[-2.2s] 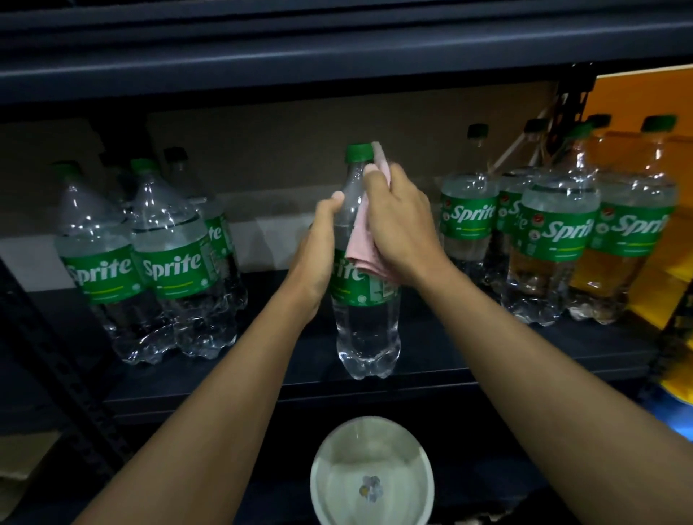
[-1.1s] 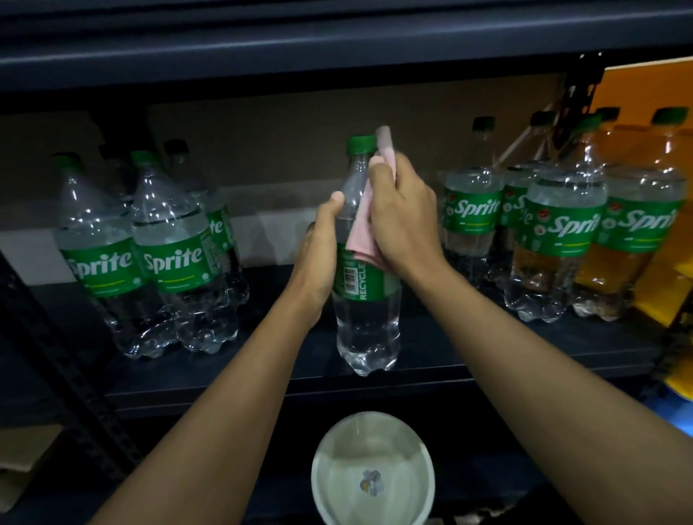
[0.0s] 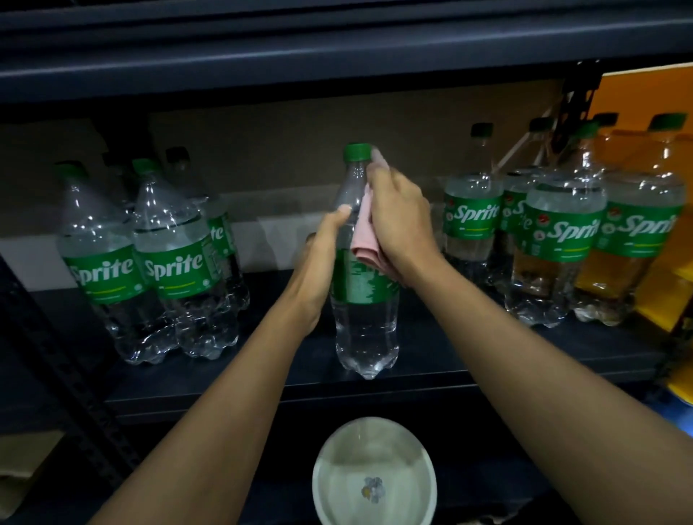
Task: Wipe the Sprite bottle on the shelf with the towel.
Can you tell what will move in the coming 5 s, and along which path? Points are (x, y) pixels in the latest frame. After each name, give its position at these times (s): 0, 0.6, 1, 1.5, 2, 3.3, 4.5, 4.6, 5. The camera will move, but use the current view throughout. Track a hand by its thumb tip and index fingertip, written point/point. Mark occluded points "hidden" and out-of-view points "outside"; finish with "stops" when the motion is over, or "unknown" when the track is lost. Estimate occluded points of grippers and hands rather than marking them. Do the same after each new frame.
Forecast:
pink towel: (367, 225) (374, 327) (364, 224) (374, 324) (360, 225) (363, 228) (365, 233) (370, 273) (376, 342)
left hand: (353, 203)/(376, 224) (363, 214)/(344, 230) (344, 208)/(372, 223) (364, 211)/(353, 232) (344, 210)/(376, 227) (354, 201)/(357, 218) (306, 231)/(354, 231) (321, 227)/(352, 237) (387, 298)/(334, 255)
right hand: (379, 160)/(368, 152) (388, 303)/(408, 271) (373, 167)/(357, 191) (379, 309)/(409, 273) (368, 173)/(374, 146) (365, 188)/(370, 162) (376, 196)/(365, 182) (386, 238)/(377, 223) (395, 296)/(380, 280)

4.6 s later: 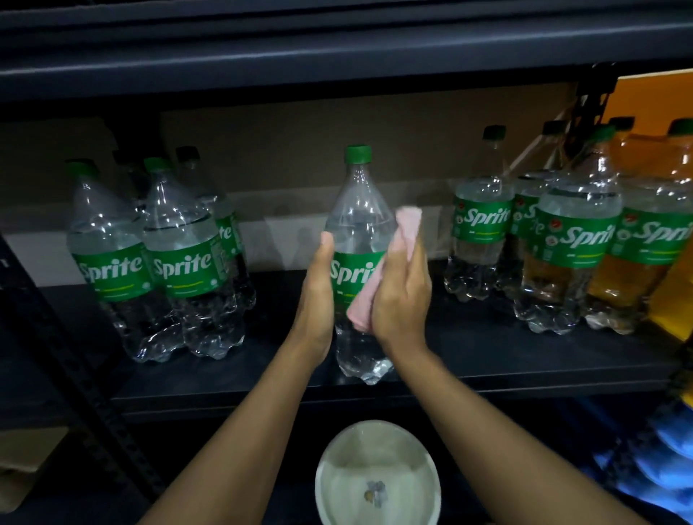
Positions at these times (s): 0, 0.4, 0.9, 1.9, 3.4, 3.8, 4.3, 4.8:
Sprite bottle: (361, 275) (360, 270) (362, 280) (377, 292) (368, 263) (367, 263) (375, 251) (432, 239)
pink towel: (381, 276) (384, 346) (408, 306) (466, 298) (462, 380) stops
left hand: (331, 229)/(362, 239) (396, 301)/(343, 256) (354, 250)/(412, 273) (383, 249)/(401, 280) (411, 282)/(333, 246) (384, 311)/(317, 271) (367, 310)/(355, 303) (421, 294)/(409, 288)
right hand: (397, 241)/(387, 225) (404, 299)/(389, 283) (399, 321)/(397, 288) (478, 258)/(451, 265) (424, 354)/(430, 325) (401, 330)/(420, 300) (390, 305)/(399, 288) (444, 290)/(453, 280)

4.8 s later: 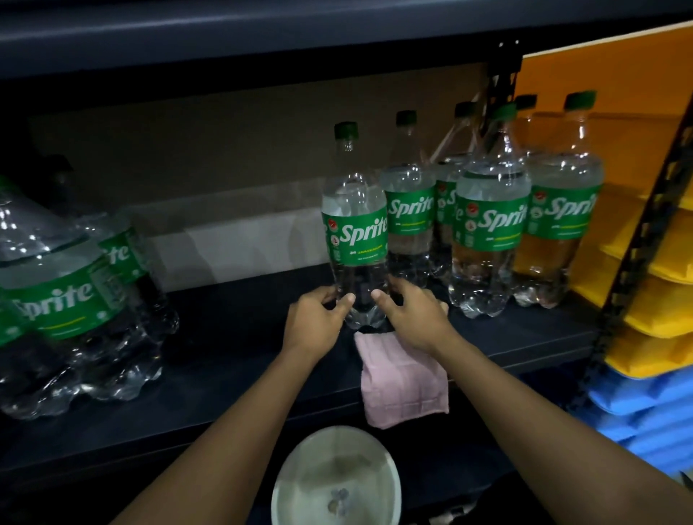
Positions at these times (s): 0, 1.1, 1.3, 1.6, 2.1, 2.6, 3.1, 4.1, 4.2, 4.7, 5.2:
Sprite bottle: (356, 236) (419, 231) (421, 231) stops
Sprite bottle: (67, 301) (67, 301) (67, 301) (67, 301) (67, 301) (67, 301) (67, 301) (158, 293) (181, 290) (267, 280) (281, 275)
left hand: (351, 295)/(341, 289) (414, 292)/(401, 288) (415, 290)/(402, 286) (415, 288)/(401, 283) (412, 289)/(398, 281) (312, 309)/(312, 307) (70, 376)/(55, 368) (156, 352)/(151, 339) (186, 350)/(174, 339) (278, 344)/(265, 321) (292, 343)/(273, 318)
right hand: (374, 288)/(386, 275) (430, 300)/(451, 282) (431, 298)/(452, 281) (432, 293)/(452, 281) (430, 292)/(452, 282) (344, 298)/(344, 307) (136, 366)/(142, 352) (185, 356)/(201, 327) (201, 356)/(222, 325) (296, 337)/(306, 308) (311, 337)/(319, 309)

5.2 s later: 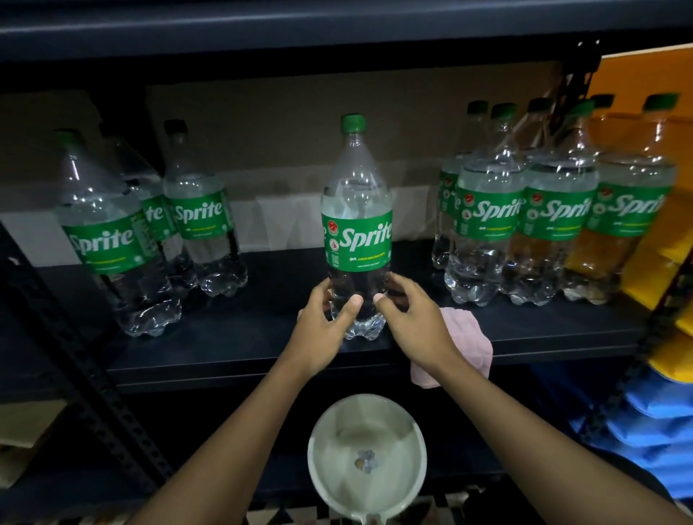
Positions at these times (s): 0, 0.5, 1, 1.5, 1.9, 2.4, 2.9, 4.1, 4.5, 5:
pink towel: (460, 344) (444, 361) (384, 429) (386, 416) (355, 410) (338, 420) (353, 405) (366, 389) (364, 429) (353, 407)
left hand: (358, 299)/(339, 278) (357, 306)/(333, 283) (345, 361)/(350, 357) (348, 386)/(347, 387) (344, 382)/(341, 385) (342, 355)/(346, 378) (293, 376)/(286, 365) (345, 363)/(352, 363) (337, 350)/(359, 353) (297, 351)/(311, 356)
right hand: (374, 297)/(381, 276) (417, 320)/(418, 318) (389, 373)/(380, 362) (384, 372)/(381, 364) (379, 378)/(376, 370) (325, 397)/(344, 388) (408, 358)/(402, 364) (396, 312)/(393, 315) (320, 392)/(353, 370) (393, 348)/(394, 348)

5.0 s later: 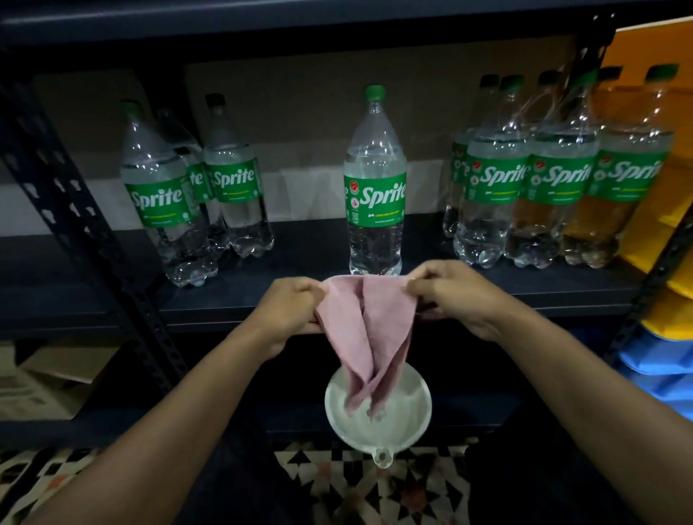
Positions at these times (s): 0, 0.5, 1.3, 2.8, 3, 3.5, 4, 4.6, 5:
pink towel: (368, 333) (375, 312) (385, 349) (383, 353) (388, 354) (391, 209) (422, 224) (405, 218) (397, 205)
left hand: (321, 293)/(333, 297) (299, 275)/(302, 273) (383, 289)/(388, 288) (345, 303)/(359, 320) (351, 331)/(365, 330) (344, 221)/(329, 189) (340, 180)/(339, 165) (298, 195)/(327, 192) (292, 186)/(298, 187)
right hand: (404, 290)/(404, 289) (431, 264)/(429, 265) (388, 294)/(380, 292) (395, 322)/(384, 323) (406, 328)/(390, 327) (423, 220)/(420, 194) (457, 180)/(447, 157) (495, 184)/(454, 188) (466, 160)/(466, 147)

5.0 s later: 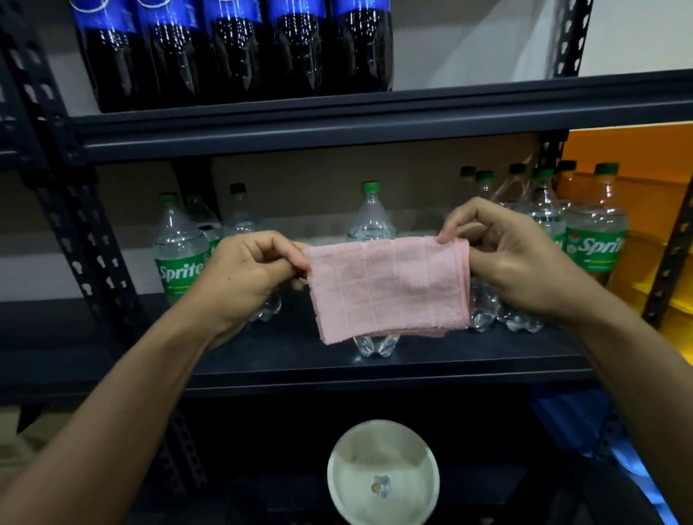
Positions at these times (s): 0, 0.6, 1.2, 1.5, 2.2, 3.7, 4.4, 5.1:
Sprite bottle: (372, 229) (372, 229) (372, 229) (370, 223) (375, 233) (362, 236) (357, 252) (360, 254)
pink towel: (390, 288) (392, 312) (419, 232) (374, 205) (388, 255) (364, 249) (367, 313) (366, 300)
left hand: (303, 270)/(309, 276) (412, 252)/(429, 257) (325, 215)/(342, 225) (351, 220)/(379, 224) (347, 217)/(376, 229) (347, 213)/(373, 225) (361, 222)/(351, 238) (349, 219)/(361, 237)
right hand: (443, 252)/(441, 244) (426, 229)/(383, 234) (409, 214)/(425, 174) (363, 222)/(368, 182) (377, 271)/(395, 241) (369, 207)/(371, 185) (374, 297)/(396, 268) (359, 298)/(388, 268)

